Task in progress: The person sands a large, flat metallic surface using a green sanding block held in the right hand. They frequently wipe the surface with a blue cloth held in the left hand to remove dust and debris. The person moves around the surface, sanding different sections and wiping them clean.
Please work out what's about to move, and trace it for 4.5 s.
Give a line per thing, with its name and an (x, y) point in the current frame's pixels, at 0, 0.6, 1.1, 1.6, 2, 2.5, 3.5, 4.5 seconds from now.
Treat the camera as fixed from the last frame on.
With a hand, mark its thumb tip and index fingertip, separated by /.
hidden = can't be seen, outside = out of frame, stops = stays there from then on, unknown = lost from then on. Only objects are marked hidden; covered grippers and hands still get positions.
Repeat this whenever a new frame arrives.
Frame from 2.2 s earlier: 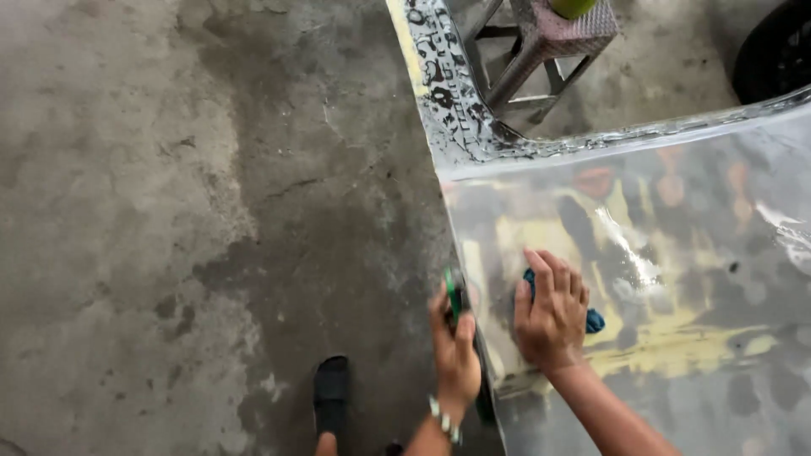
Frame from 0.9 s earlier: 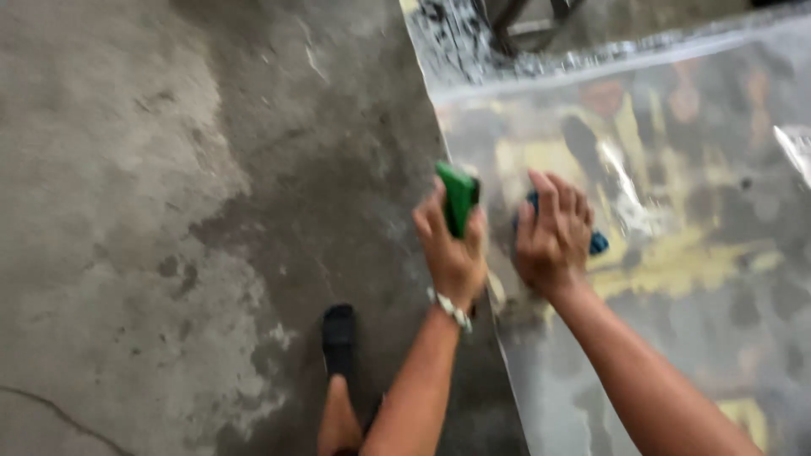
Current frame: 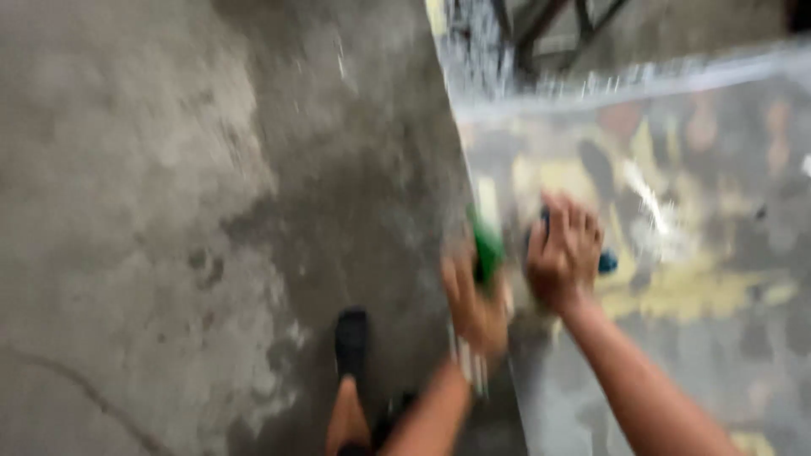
green sanding block: (487, 272) (485, 262) (457, 204) (489, 296) (488, 306) (490, 276) (498, 281) (440, 112)
left hand: (501, 281)/(471, 251) (498, 254)/(461, 220) (482, 221)/(446, 192) (501, 290)/(464, 254) (498, 292)/(467, 257) (502, 269)/(467, 235) (510, 276)/(475, 239) (453, 120)/(430, 95)

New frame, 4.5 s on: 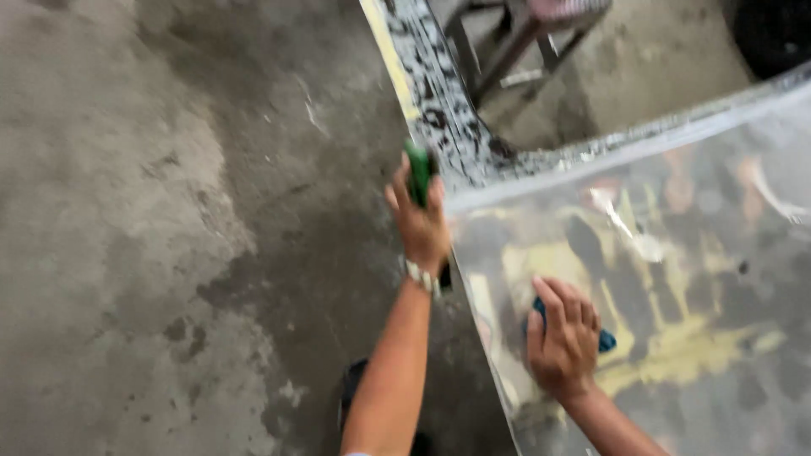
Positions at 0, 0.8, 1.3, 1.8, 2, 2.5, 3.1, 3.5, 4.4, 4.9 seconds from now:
green sanding block: (428, 205) (429, 234) (449, 264) (491, 407) (480, 393) (461, 329) (471, 355) (479, 364) (460, 365) (457, 384)
blue cloth: (570, 324) (571, 336) (576, 332) (564, 374) (536, 429) (449, 224) (521, 430) (548, 404) (539, 378) (502, 305)
left hand: (443, 213)/(415, 188) (445, 225)/(416, 200) (464, 261)/(434, 235) (499, 389)/(471, 354) (467, 361)/(454, 332) (436, 288)/(440, 274) (453, 314)/(445, 298) (458, 324)/(442, 312) (436, 330)/(430, 319) (438, 348)/(427, 324)
right hand: (535, 320)/(538, 285) (536, 321)/(541, 287) (536, 319)/(545, 285) (550, 379)/(570, 354) (514, 430)/(534, 405) (416, 235)/(427, 229) (496, 429)/(486, 419) (539, 377)/(526, 367) (500, 400)/(529, 354) (467, 312)/(495, 280)

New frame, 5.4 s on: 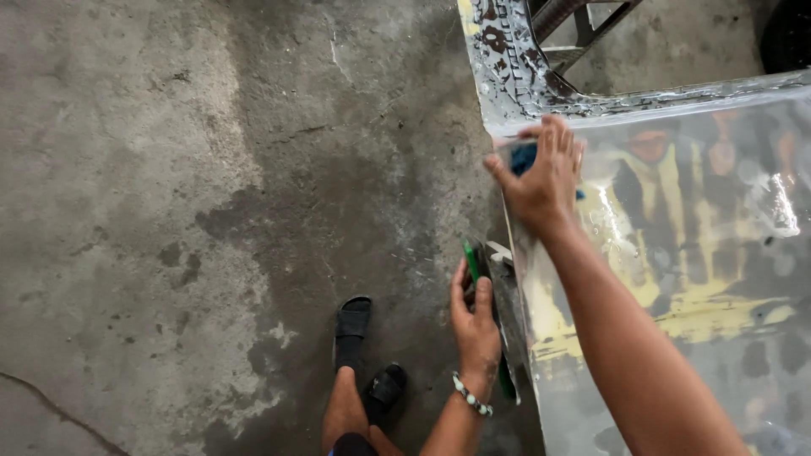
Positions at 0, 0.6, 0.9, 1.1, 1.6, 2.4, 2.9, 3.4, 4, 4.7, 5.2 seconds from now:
green sanding block: (492, 319) (492, 325) (498, 302) (516, 305) (510, 260) (518, 287) (519, 294) (510, 294) (489, 231) (503, 275) (519, 236)
blue cloth: (531, 162) (528, 275) (536, 147) (561, 226) (559, 225) (560, 226) (562, 216) (564, 220) stops
left hand: (484, 279)/(467, 259) (476, 285)/(468, 265) (505, 283)/(480, 260) (527, 296)/(490, 260) (524, 240)/(493, 207) (532, 272)/(502, 239) (536, 289)/(497, 248) (517, 245)/(493, 215) (475, 191)/(489, 169) (504, 253)/(491, 228) (529, 233)/(501, 194)
right hand: (491, 166)/(528, 139) (514, 290)/(507, 256) (520, 160)/(529, 133) (539, 229)/(555, 199) (543, 235)/(558, 207) (546, 230)/(562, 204) stops

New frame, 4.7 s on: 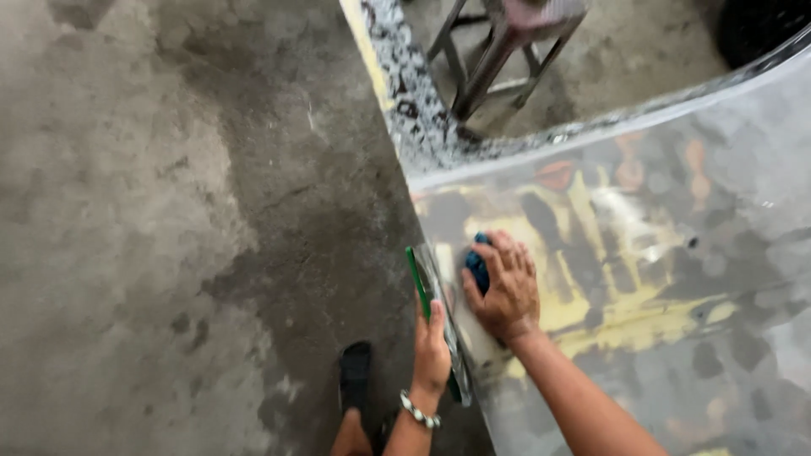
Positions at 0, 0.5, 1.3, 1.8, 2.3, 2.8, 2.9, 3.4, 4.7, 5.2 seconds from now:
green sanding block: (438, 323) (437, 289) (422, 265) (403, 209) (413, 237) (424, 270) (406, 212) (398, 194) (423, 283) (416, 292)
left hand: (434, 303)/(425, 279) (444, 285)/(417, 253) (429, 255)/(404, 225) (414, 219)/(392, 190) (422, 244)/(399, 214) (433, 261)/(410, 227) (412, 211)/(388, 184) (399, 195)/(381, 173) (478, 346)/(458, 280) (467, 341)/(457, 285)

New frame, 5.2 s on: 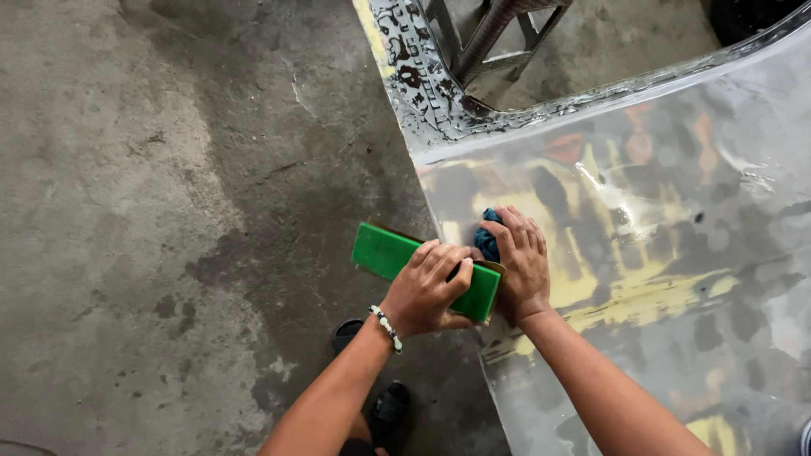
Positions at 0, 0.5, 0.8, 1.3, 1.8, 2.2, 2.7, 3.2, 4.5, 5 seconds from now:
green sanding block: (427, 271) (422, 299) (436, 301) (452, 296) (448, 286) (440, 275) (450, 303) (468, 353) (438, 259) (456, 316)
left hand: (478, 320)/(471, 264) (371, 263)/(410, 238) (416, 264)/(414, 236) (466, 261)/(423, 231) (432, 248)/(426, 224) (434, 237)/(417, 215) (449, 268)/(425, 242) (455, 297)/(435, 272) (435, 225)/(412, 208) (446, 242)/(416, 222)

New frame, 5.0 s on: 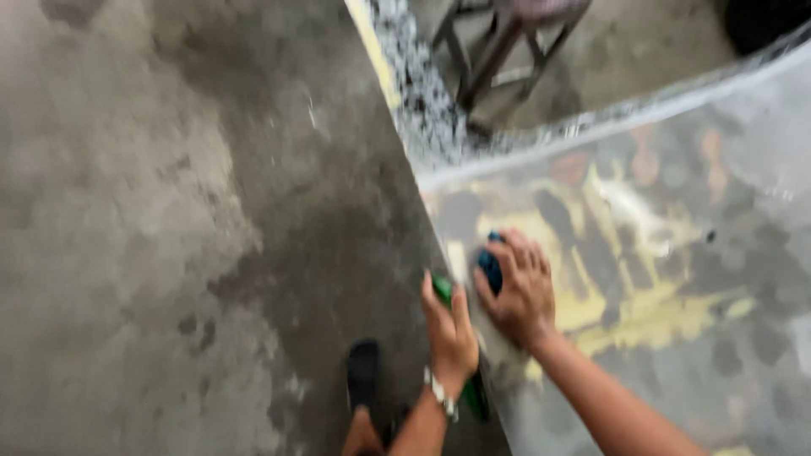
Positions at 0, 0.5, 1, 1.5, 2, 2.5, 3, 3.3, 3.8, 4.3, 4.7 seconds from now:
green sanding block: (460, 345) (445, 302) (440, 289) (440, 311) (421, 255) (445, 320) (452, 348) (457, 351) (458, 349) (466, 374) (474, 393)
left hand: (449, 271)/(420, 251) (440, 264)/(417, 245) (433, 246)/(412, 230) (431, 243)/(409, 229) (417, 209)/(396, 199) (434, 262)/(414, 245) (445, 292)/(422, 270) (457, 297)/(423, 271) (459, 310)/(429, 286) (471, 346)/(441, 318) (478, 364)/(447, 336)

